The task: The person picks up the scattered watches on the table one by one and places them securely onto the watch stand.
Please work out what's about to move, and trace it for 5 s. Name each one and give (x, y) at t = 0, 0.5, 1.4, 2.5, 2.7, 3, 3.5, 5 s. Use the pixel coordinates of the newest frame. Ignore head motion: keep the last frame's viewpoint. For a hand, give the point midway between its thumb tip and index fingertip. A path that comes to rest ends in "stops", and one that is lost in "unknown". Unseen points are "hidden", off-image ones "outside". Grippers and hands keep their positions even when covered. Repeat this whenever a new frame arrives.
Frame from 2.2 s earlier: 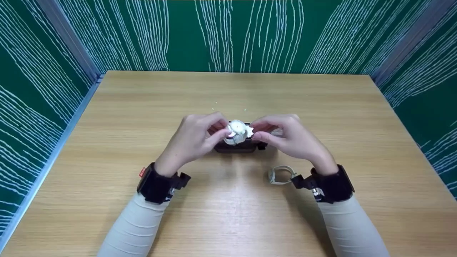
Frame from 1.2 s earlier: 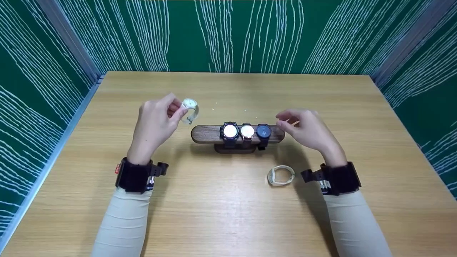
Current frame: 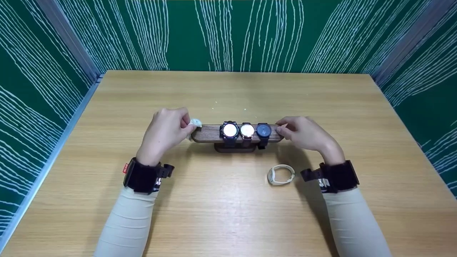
white watch with white strap: (195, 124) (196, 127) (198, 129) (204, 130) (205, 130) (207, 131) (210, 131) (213, 131)
left hand: (201, 125) (200, 131) (205, 135) (210, 137) (210, 138) (212, 139) (215, 140) (220, 139)

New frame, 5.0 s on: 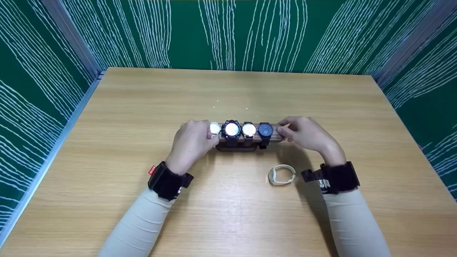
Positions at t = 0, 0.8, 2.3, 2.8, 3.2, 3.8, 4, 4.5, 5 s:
cream watch with pale dial: (281, 175) (281, 175) (281, 175) (281, 175) (281, 175) (278, 177) (277, 177) (263, 168) (250, 147)
left hand: (222, 138) (221, 138) (216, 127) (216, 119) (216, 118) (215, 117) (217, 118) (231, 127) (251, 142)
right hand: (286, 127) (287, 127) (290, 129) (287, 154) (286, 166) (284, 170) (282, 171) (273, 164) (266, 145)

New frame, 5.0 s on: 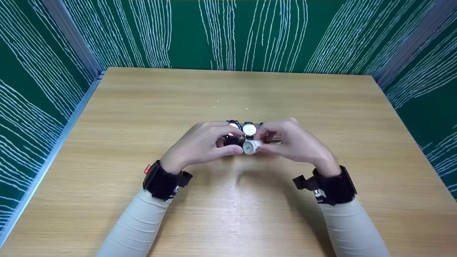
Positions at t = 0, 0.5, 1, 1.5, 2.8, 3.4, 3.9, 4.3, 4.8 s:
cream watch with pale dial: (251, 147) (249, 138) (247, 136) (247, 135) (246, 133) (244, 134) (236, 128) (211, 109) (197, 114)
left hand: (252, 142) (253, 145) (252, 139) (251, 137) (248, 133) (246, 135) (237, 129) (213, 112) (202, 116)
right hand: (266, 146) (266, 137) (265, 137) (263, 139) (263, 136) (260, 137) (263, 131) (283, 119) (286, 124)

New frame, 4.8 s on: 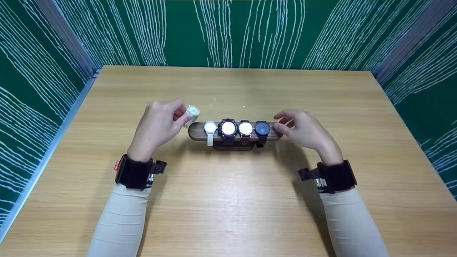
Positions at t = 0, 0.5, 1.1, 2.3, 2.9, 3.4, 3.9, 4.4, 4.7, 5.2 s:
cream watch with pale dial: (192, 114) (193, 121) (192, 125) (194, 128) (197, 128) stops
left hand: (198, 115) (198, 123) (197, 133) (200, 138) (205, 138) stops

